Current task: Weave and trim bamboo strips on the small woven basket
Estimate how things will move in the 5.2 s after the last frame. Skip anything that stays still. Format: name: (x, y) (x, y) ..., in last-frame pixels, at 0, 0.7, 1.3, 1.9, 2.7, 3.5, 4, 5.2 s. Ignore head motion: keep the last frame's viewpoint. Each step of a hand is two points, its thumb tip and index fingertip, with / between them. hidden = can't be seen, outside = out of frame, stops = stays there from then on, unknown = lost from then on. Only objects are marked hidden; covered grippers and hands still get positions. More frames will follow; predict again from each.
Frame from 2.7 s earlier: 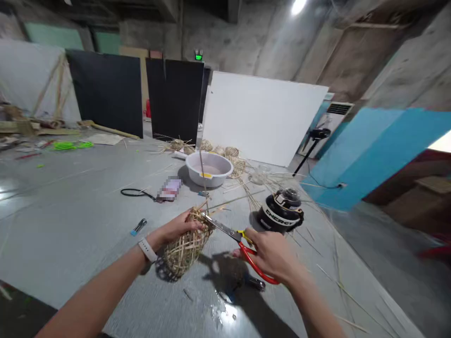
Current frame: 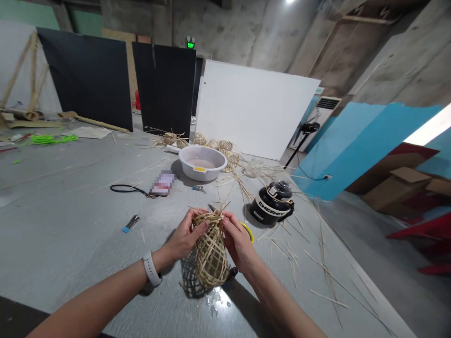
small woven bamboo basket: (211, 250) (207, 253) (207, 253) (207, 247) (200, 237) (203, 235) (207, 231) (201, 226)
left hand: (207, 222)/(206, 215) (209, 223)/(208, 221) (208, 224)/(206, 226) (207, 221)/(208, 220) (200, 210)/(200, 210) (201, 214)/(202, 221) (202, 221)/(199, 192) (207, 223)/(201, 206)
right hand: (222, 218)/(220, 217) (218, 225)/(224, 227) (223, 221)/(222, 224) (227, 218)/(224, 218) (227, 212)/(223, 205) (200, 244)/(210, 208) (206, 235)/(211, 209) (194, 234)/(199, 211)

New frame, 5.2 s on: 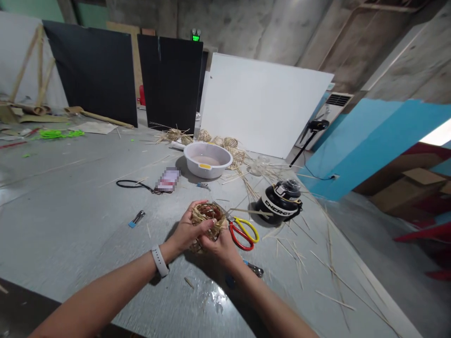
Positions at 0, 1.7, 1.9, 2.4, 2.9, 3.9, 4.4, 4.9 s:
small woven bamboo basket: (207, 223) (207, 222) (209, 219) (208, 219) (206, 222) (199, 224) (196, 223) (195, 228)
left hand: (214, 221)/(207, 203) (208, 205)/(209, 196) (212, 205)/(213, 193) (208, 205)/(208, 196) (206, 207)/(206, 201) (203, 246)/(195, 197) (201, 243)/(190, 195) (191, 256)/(194, 196)

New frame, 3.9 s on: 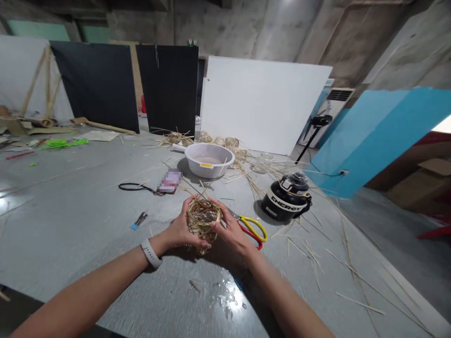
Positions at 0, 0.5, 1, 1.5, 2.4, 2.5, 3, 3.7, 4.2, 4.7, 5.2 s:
small woven bamboo basket: (202, 223) (199, 222) (198, 227) (198, 227) (199, 227) (200, 227) (192, 216) (194, 219) (193, 216) (200, 226) (204, 241)
scissors with red and yellow handles: (247, 227) (247, 227) (247, 227) (247, 227) (247, 227) (247, 227) (240, 226) (244, 226) (240, 223) (228, 220) (228, 220)
left hand: (207, 246)/(197, 196) (205, 243)/(191, 194) (195, 258)/(196, 195) (195, 260)/(193, 196) (198, 256)/(195, 197) (196, 254)/(191, 194) (198, 242)/(191, 194) (190, 248)/(199, 204) (188, 243)/(194, 199) (196, 252)/(205, 211) (193, 276)/(209, 216)
right hand: (209, 224)/(209, 200) (208, 225)/(214, 192) (206, 226)/(206, 204) (207, 227)/(207, 208) (211, 221)/(212, 210) (213, 218)/(214, 205) (244, 232)/(246, 227) (246, 228)/(250, 227) (243, 226)/(248, 225) (206, 223)/(206, 224) (207, 220)/(205, 224)

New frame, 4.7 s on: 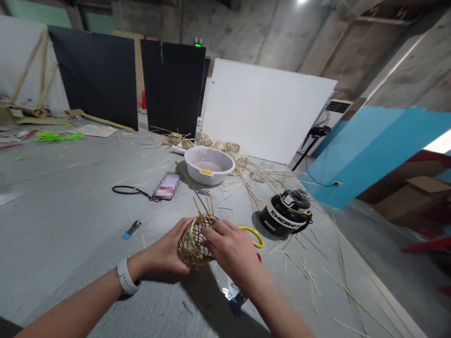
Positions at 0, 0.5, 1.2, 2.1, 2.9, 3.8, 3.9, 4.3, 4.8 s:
small woven bamboo basket: (197, 241) (201, 260) (187, 269) (189, 273) (196, 286) (196, 290) (198, 279) (189, 252) (199, 267)
scissors with red and yellow handles: (248, 238) (248, 238) (248, 238) (248, 238) (248, 238) (248, 238) (248, 238) (234, 236) (236, 243)
left hand: (192, 269)/(203, 224) (187, 299)/(208, 231) (195, 243)/(203, 226) (198, 236)/(203, 231) (203, 240)/(203, 221) (202, 239)/(201, 243) (200, 236)/(200, 240) (190, 218)/(190, 220) (205, 229)/(206, 229)
right hand: (204, 239)/(204, 240) (206, 236)/(203, 240) (227, 245)/(221, 234) (235, 237)/(234, 237) (205, 238)/(202, 237) (207, 242)/(208, 235) (212, 232)/(215, 227) (244, 255)/(241, 249) (211, 219)/(212, 225)

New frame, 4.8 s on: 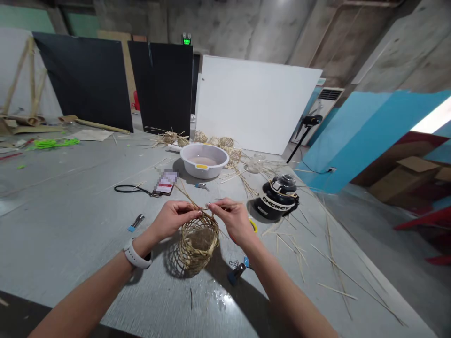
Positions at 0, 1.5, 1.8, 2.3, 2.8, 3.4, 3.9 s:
small woven bamboo basket: (197, 244) (195, 243) (195, 247) (187, 240) (180, 231) (178, 226) (179, 218)
scissors with red and yellow handles: (246, 225) (246, 225) (246, 225) (246, 225) (229, 221) (228, 222) hidden
left hand: (201, 213)/(203, 214) (195, 212)/(195, 213) (196, 214)/(197, 215) (187, 209)/(189, 208) (179, 200)/(179, 200) (175, 196)/(176, 197) (172, 191)/(172, 191)
right hand: (206, 204)/(207, 209) (228, 207)/(231, 217) (229, 213)/(226, 227) (238, 222)/(233, 216) (239, 236)/(240, 229) (236, 229)/(238, 230) unknown

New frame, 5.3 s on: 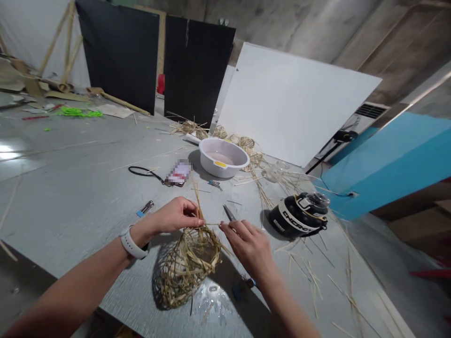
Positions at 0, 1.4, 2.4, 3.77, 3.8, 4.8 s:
small woven bamboo basket: (187, 266) (188, 273) (189, 275) (193, 277) (193, 277) (195, 280)
left hand: (206, 225)/(203, 227) (209, 233)/(207, 234) (209, 234)/(208, 235) (210, 235)/(211, 237) stops
right hand: (226, 229)/(219, 224) (215, 229)/(215, 230) (216, 234)/(217, 233) (218, 224)/(217, 222) (218, 225)/(217, 223) (222, 233)/(219, 227)

